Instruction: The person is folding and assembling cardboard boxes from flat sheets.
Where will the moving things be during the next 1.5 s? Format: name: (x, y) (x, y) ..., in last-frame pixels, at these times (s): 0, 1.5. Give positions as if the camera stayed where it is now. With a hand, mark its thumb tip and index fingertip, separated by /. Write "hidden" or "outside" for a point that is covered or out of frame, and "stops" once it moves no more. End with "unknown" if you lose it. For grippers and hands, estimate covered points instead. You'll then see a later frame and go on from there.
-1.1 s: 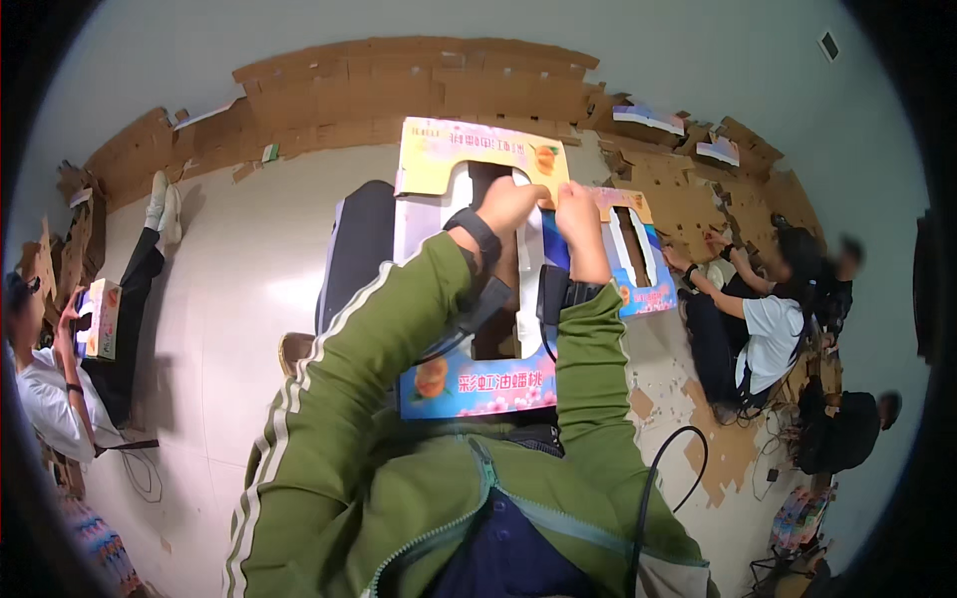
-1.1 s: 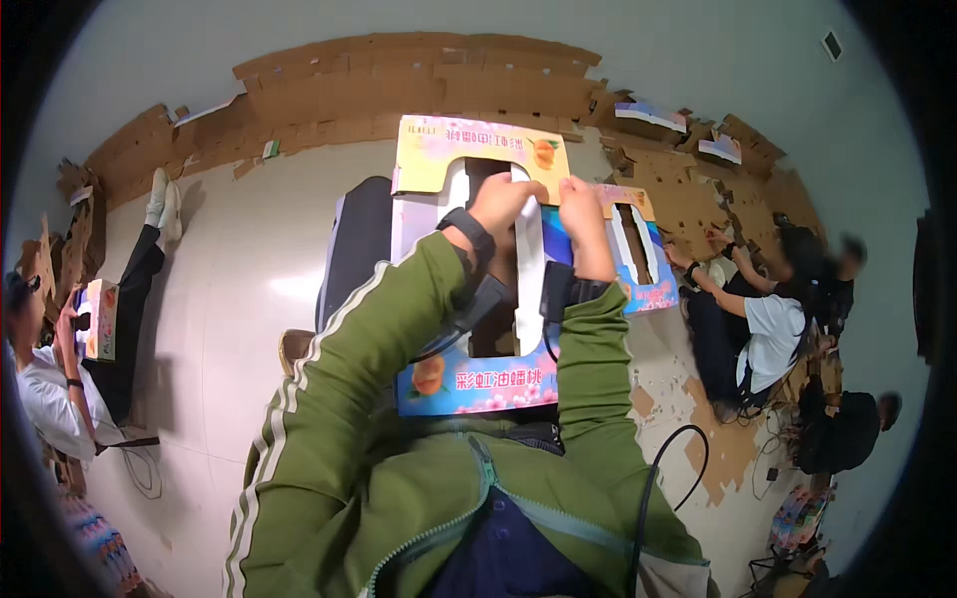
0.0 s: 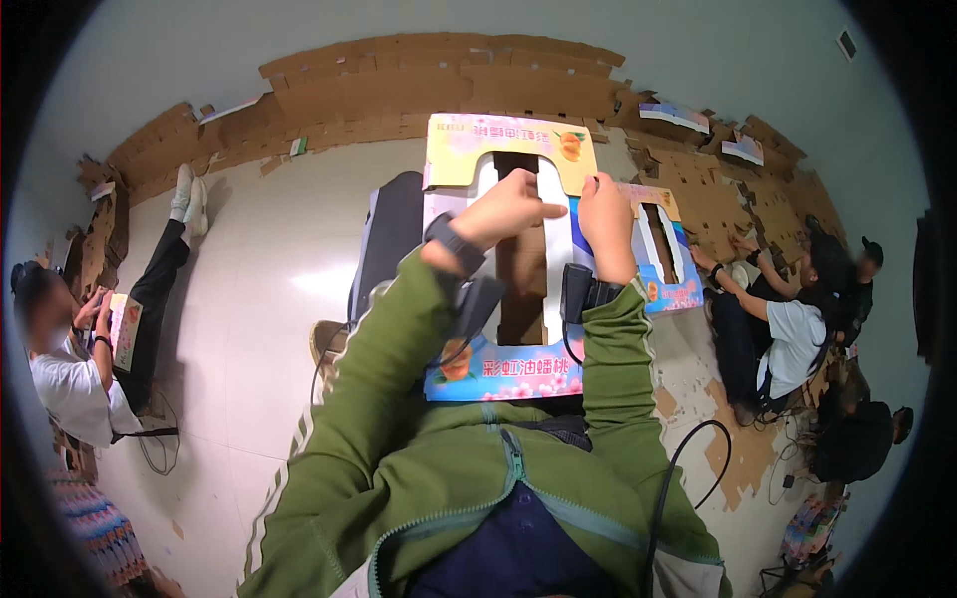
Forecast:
colorful peach-print cardboard box: (508, 257) (534, 256)
left hand: (559, 209)/(543, 188) (450, 301)/(446, 291)
right hand: (589, 179)/(594, 180) (477, 298)/(467, 291)

